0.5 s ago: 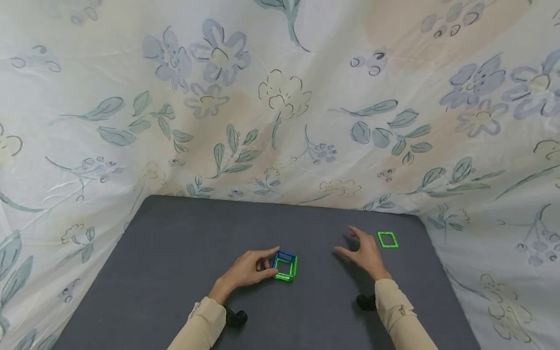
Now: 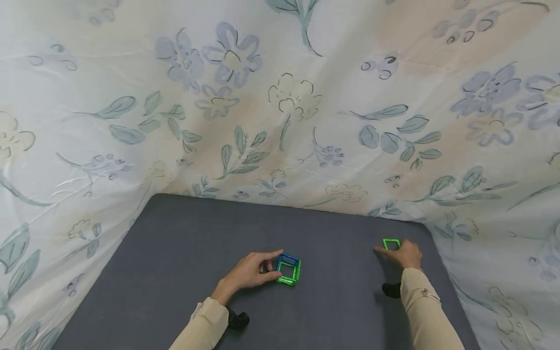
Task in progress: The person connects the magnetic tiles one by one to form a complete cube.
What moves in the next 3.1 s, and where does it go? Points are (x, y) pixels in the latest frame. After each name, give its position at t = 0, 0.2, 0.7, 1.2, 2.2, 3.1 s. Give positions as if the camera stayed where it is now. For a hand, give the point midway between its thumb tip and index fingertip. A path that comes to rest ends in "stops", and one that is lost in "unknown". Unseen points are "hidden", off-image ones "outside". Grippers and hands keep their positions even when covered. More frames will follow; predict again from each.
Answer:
green square magnetic tile: (392, 246) (391, 246) (387, 246) (378, 242) (291, 260) (289, 265)
right hand: (392, 251) (391, 252) (393, 249) (381, 244) (291, 261) (290, 270)

